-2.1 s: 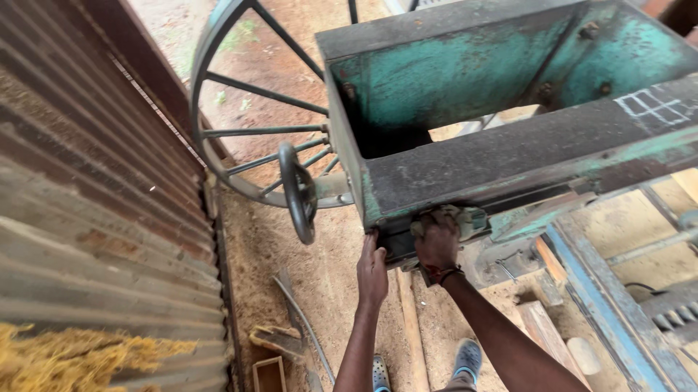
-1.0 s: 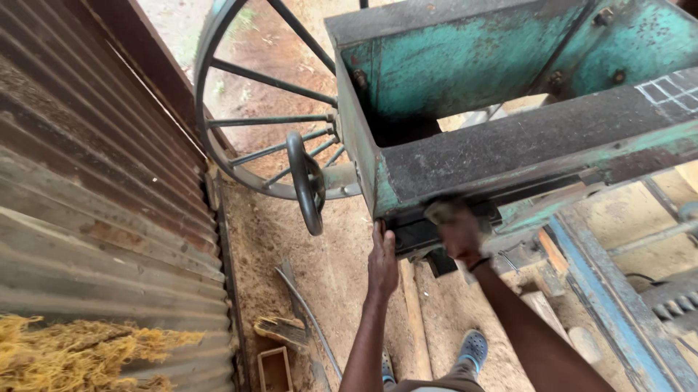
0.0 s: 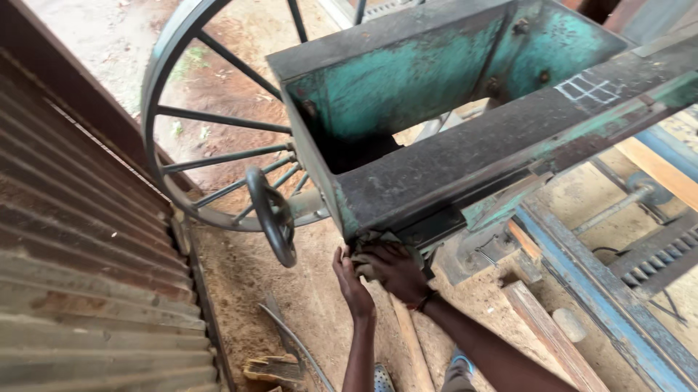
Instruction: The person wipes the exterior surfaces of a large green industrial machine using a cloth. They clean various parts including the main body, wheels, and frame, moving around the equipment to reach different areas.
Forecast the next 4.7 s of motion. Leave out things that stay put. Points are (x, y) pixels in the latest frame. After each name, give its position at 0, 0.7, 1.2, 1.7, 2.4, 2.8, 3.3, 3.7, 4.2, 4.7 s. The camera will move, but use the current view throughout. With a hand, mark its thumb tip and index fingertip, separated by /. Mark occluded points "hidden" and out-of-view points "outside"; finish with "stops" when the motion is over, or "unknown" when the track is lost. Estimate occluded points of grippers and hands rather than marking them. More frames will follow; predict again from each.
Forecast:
olive-grey cloth rag: (376, 253) (415, 255) (433, 244) (449, 234) (455, 243) (423, 256) (380, 314) (400, 298) (451, 251) (458, 233)
left hand: (344, 259)/(339, 244) (333, 242)/(308, 223) (381, 215)/(332, 186) (378, 216)/(335, 184) (388, 219)/(348, 186) (388, 222)/(340, 187) (385, 219)/(341, 184) (391, 234)/(356, 210) (369, 251)/(337, 235) (347, 260)/(339, 248)
right hand: (368, 267)/(357, 252) (413, 272)/(408, 254) (423, 245)/(445, 233) (465, 231)/(468, 228) (472, 239)/(468, 234) (431, 255)/(436, 241) (367, 284)/(371, 263) (383, 288)/(383, 258) (443, 253)/(434, 234) (467, 232)/(471, 218)

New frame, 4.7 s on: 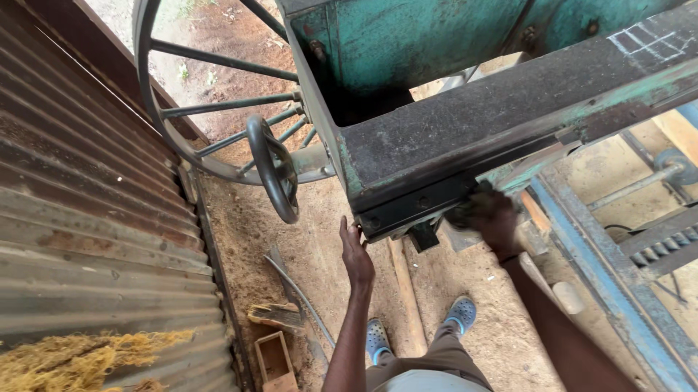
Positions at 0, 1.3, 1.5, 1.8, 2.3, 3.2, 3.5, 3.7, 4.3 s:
olive-grey cloth rag: (469, 209) (400, 181) (371, 173) (358, 196) (339, 203) (306, 64) (348, 175) (347, 175) (317, 117)
left hand: (350, 229)/(343, 216) (312, 232)/(323, 217) (310, 231)/(320, 214) (315, 228)/(323, 213) (325, 209)/(331, 196) (290, 48)/(285, 35) (325, 145)/(329, 136) (332, 152)/(327, 133) (318, 105)/(312, 92)
right hand: (478, 208)/(484, 194) (430, 169)/(459, 153) (377, 173)/(415, 154) (350, 210)/(360, 194) (339, 245)/(331, 200) (315, 144)/(307, 92) (321, 137)/(320, 93) (326, 137)/(326, 96) (322, 121)/(323, 85)

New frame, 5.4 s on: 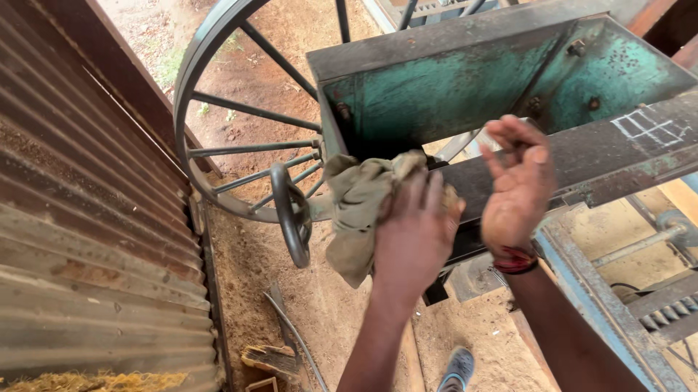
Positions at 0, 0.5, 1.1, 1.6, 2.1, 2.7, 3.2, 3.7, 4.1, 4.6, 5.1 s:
olive-grey cloth rag: (360, 209) (429, 183) (448, 163) (609, 109) (443, 158) outside outside outside outside (686, 129) (667, 144)
steel ruler: hidden outside outside outside outside outside outside outside (677, 87) outside outside
left hand: (460, 203)/(435, 174) (538, 233)/(523, 238) (468, 170)/(414, 141) (492, 156)/(431, 127) (558, 138)/(518, 107) outside outside outside (600, 136)/(601, 133) (676, 105)/(659, 78) (639, 115)/(643, 86)
right hand: (541, 153)/(513, 124) (464, 169)/(461, 123) (466, 168)/(460, 135) (609, 102)/(597, 94) (491, 178)/(483, 154) outside outside outside outside outside (586, 155)/(594, 134)

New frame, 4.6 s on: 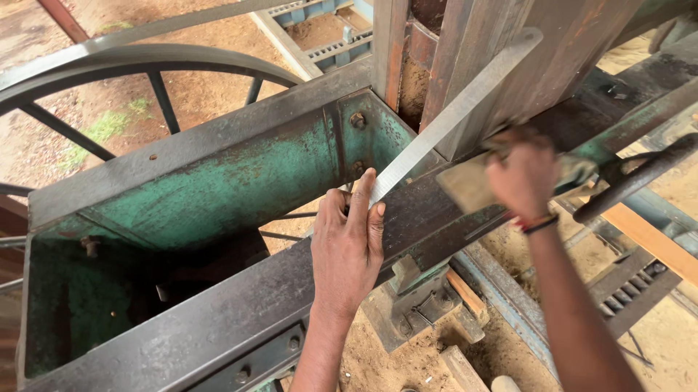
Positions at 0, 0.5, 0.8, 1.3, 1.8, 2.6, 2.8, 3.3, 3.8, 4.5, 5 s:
olive-grey cloth rag: (485, 176) (426, 221) (511, 195) (570, 142) (580, 170) (533, 176) (486, 203) (492, 262) (552, 157) (439, 184) (191, 316)
steel ruler: (442, 125) (436, 140) (452, 169) (480, 166) (488, 158) (497, 99) (508, 99) (519, 151) (497, 171) (497, 171) hidden
left hand: (381, 203)/(369, 171) (362, 211)/(360, 179) (386, 223)/(377, 188) (420, 218)/(412, 184) (440, 210)/(426, 178) (440, 187)/(423, 158) (434, 193)/(423, 160) (461, 190)/(465, 162) (527, 216)/(505, 169) (226, 257)/(214, 236) (77, 325)/(122, 264)
right hand: (500, 159)/(502, 140) (352, 245)/(359, 218) (514, 166)/(507, 145) (568, 114)/(574, 96) (594, 140)/(612, 138) (464, 167)/(467, 160) (392, 215)/(401, 196) (534, 213)/(511, 208) (588, 123)/(565, 127) (428, 189)/(430, 153) (187, 364)/(170, 315)

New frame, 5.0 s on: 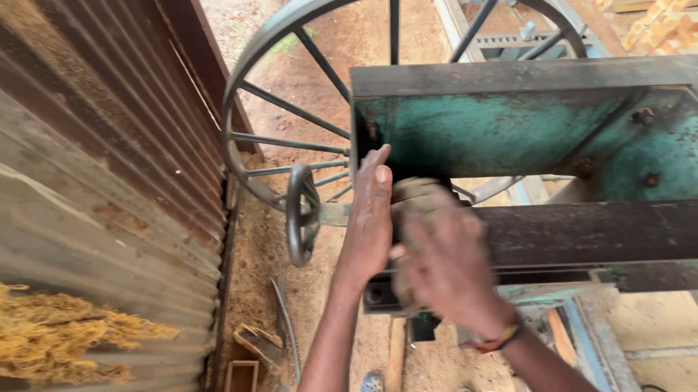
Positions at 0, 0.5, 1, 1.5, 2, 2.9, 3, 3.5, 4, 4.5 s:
olive-grey cloth rag: (417, 212) (426, 245) (591, 137) (606, 63) (414, 72) (345, 75) (350, 78) (483, 106) (496, 97) (373, 106)
left hand: (379, 172)/(384, 147) (367, 150)/(336, 102) (378, 130)/(362, 77) (384, 125)/(335, 76) (386, 120)/(325, 72) (377, 124)/(315, 69) (379, 120)/(311, 63) (382, 121)/(325, 84) (377, 117)/(329, 86) (372, 113)/(333, 93)
right hand: (396, 249)/(400, 204) (435, 279)/(420, 246) (603, 98)/(604, 75) (596, 79)/(604, 58) (413, 99)/(405, 76) (339, 90)/(334, 80) (344, 92)/(332, 73) (489, 106)/(472, 88) (490, 90)/(477, 74) (349, 94)/(332, 77)

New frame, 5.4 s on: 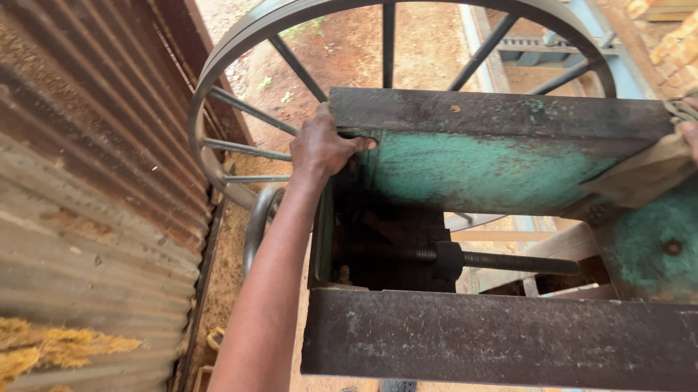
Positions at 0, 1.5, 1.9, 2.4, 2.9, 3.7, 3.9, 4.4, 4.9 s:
olive-grey cloth rag: hidden (375, 183) (466, 205) (458, 174) (594, 165) (610, 242) (612, 251) (667, 296) (596, 269)
left hand: (375, 147)/(337, 118) (382, 117)/(321, 87) (392, 132)/(344, 84) (390, 139)/(350, 89) (387, 132)/(350, 84) (396, 135)/(361, 84) (396, 136)/(362, 83) (399, 133)/(358, 79) (402, 128)/(361, 79)

